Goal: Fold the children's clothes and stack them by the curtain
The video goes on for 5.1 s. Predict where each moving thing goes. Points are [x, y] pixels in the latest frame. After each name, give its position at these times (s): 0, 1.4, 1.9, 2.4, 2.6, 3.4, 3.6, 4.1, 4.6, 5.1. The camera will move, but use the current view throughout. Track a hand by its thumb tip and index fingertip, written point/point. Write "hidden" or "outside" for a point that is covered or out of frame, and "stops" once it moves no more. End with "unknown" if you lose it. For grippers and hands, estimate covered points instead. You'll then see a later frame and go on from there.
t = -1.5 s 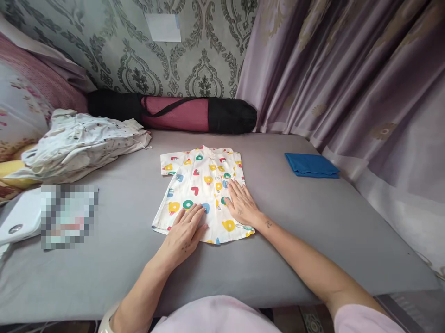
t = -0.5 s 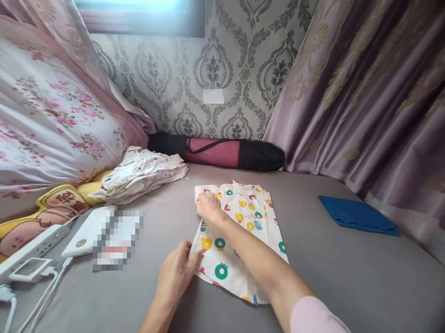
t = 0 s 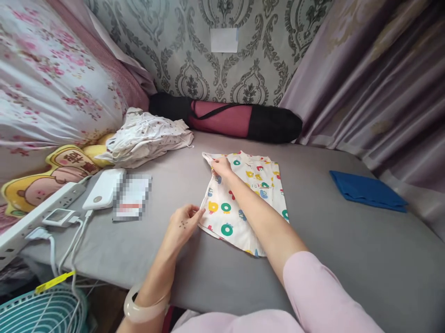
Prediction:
white child's shirt with colorful letters: [242, 199] [259, 204] stops
left hand: [204, 208]/[201, 213] [230, 227]/[242, 222] [230, 236]/[249, 223] [226, 227]/[233, 219] [217, 219]/[223, 214] [216, 223]/[219, 221] [210, 219]/[210, 213] [235, 225]/[237, 209] [237, 249]/[242, 224] [222, 227]/[221, 218]
right hand: [212, 162]/[209, 163] [246, 163]/[243, 159] [232, 163]/[235, 156] [240, 162]/[240, 155] [241, 168]/[241, 161] [225, 191]/[231, 177] [216, 207]/[223, 190] [269, 224]/[274, 203] [272, 258]/[273, 231] [311, 253]/[300, 248]

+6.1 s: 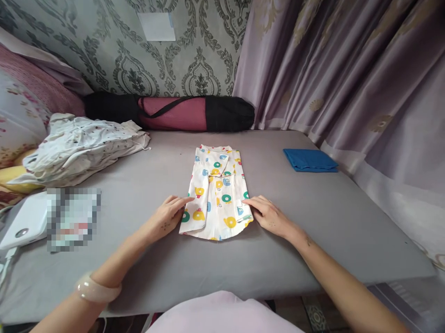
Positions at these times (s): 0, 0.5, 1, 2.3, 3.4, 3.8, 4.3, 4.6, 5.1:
white child's shirt with colorful letters: [218, 191] [219, 191] [220, 185] [219, 184] [219, 184] [219, 184] [219, 185] [219, 184] [222, 211]
left hand: [182, 210]/[193, 201] [187, 212]/[201, 207] [194, 202]/[195, 200] [214, 208]/[216, 190] [214, 210]/[216, 190] [190, 218]/[192, 205] [191, 216]/[196, 214] [189, 213]/[197, 212] [174, 235]/[186, 233]
right hand: [254, 209]/[242, 202] [251, 211]/[236, 206] [249, 198]/[244, 198] [223, 210]/[215, 194] [226, 203]/[222, 188] [253, 212]/[246, 200] [252, 216]/[247, 215] [254, 211]/[250, 213] [275, 234]/[268, 232]

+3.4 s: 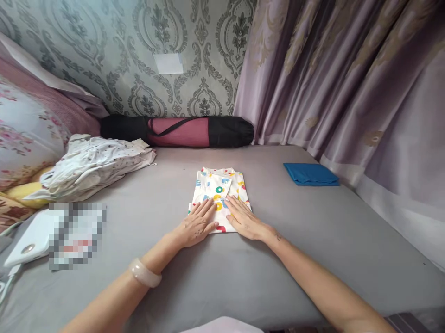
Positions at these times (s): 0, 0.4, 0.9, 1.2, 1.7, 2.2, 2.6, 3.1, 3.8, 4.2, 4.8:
white child's shirt with colorful letters: [220, 197] [220, 197] [221, 200] [221, 198] [224, 225] [220, 206] stops
left hand: [216, 226]/[218, 205] [192, 234]/[194, 220] [193, 231]/[198, 229] [191, 228]/[198, 227] [177, 250]/[188, 249] [195, 188]/[194, 182] [195, 186]/[193, 187] [194, 191]/[191, 181] [213, 205]/[205, 193] [201, 205]/[197, 194] [198, 204]/[193, 202]
right hand: [228, 218]/[224, 202] [255, 228]/[247, 215] [255, 232]/[249, 230] [256, 226]/[252, 228] [278, 250]/[270, 248] [247, 184]/[244, 185] [245, 186]/[243, 187] [242, 192]/[242, 183] [221, 203]/[224, 190] [238, 201]/[241, 191] [238, 201]/[243, 203]

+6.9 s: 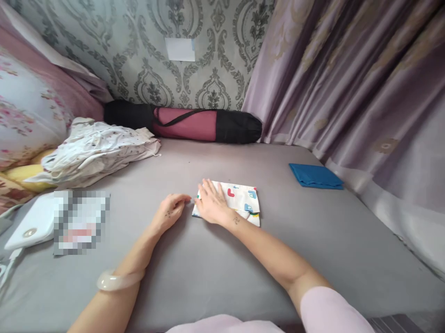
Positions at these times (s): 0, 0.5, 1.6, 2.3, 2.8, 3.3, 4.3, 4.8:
white child's shirt with colorful letters: [227, 203] [227, 203] [228, 204] [277, 206] [311, 184] [316, 174] stops
left hand: [184, 201]/[191, 200] [187, 202]/[186, 199] [213, 193]/[204, 193] [253, 192]/[255, 186] [303, 180]/[297, 172] [273, 196]/[266, 187] [215, 209]/[214, 195] [110, 160]/[115, 158]
right hand: [196, 199]/[200, 185] [223, 192]/[217, 186] [252, 206]/[255, 204] [308, 211]/[309, 206] [342, 187]/[334, 180] [313, 175]/[312, 169] [244, 178]/[245, 172] [236, 182]/[239, 175]

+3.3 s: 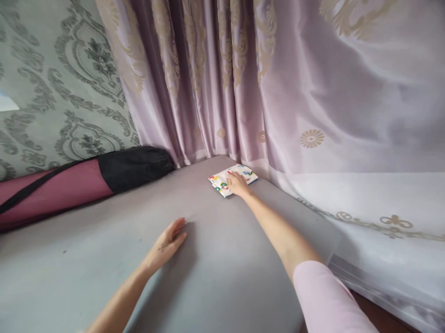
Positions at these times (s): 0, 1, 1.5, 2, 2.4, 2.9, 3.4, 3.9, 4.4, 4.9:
left hand: [190, 234]/[187, 221] [103, 320]/[108, 285] outside unknown
right hand: [229, 181]/[227, 176] [160, 225]/[164, 213] [151, 237]/[157, 221] [152, 236]/[157, 222] [151, 237]/[154, 223] [170, 214]/[170, 213] [38, 303]/[56, 278] [60, 283]/[77, 272] [82, 280]/[88, 278] [103, 267]/[107, 262]

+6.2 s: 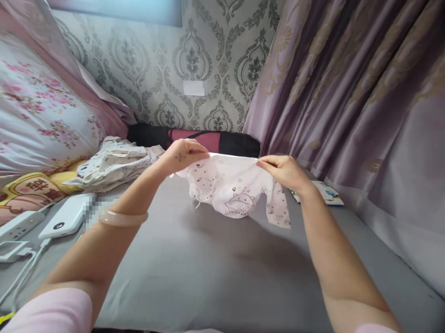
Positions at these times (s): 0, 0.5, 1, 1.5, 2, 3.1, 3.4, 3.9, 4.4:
white speckled baby top with ties: [233, 185] [228, 173] [237, 166] [235, 171] [234, 158] [220, 221] [221, 212] [224, 208] [223, 206]
left hand: [210, 158]/[209, 157] [213, 142]/[208, 142] [218, 133]/[217, 137] [220, 138]/[216, 142] [212, 126]/[211, 126] [208, 186]/[206, 190] [209, 180]/[207, 183] [219, 179]/[220, 179] [245, 195]/[243, 188]
right hand: [257, 164]/[257, 166] [261, 155]/[259, 158] [268, 151]/[262, 154] [263, 147]/[259, 154] [271, 133]/[265, 135] [242, 191]/[244, 194] [240, 185]/[242, 188] [257, 179]/[255, 192] [270, 200]/[275, 201]

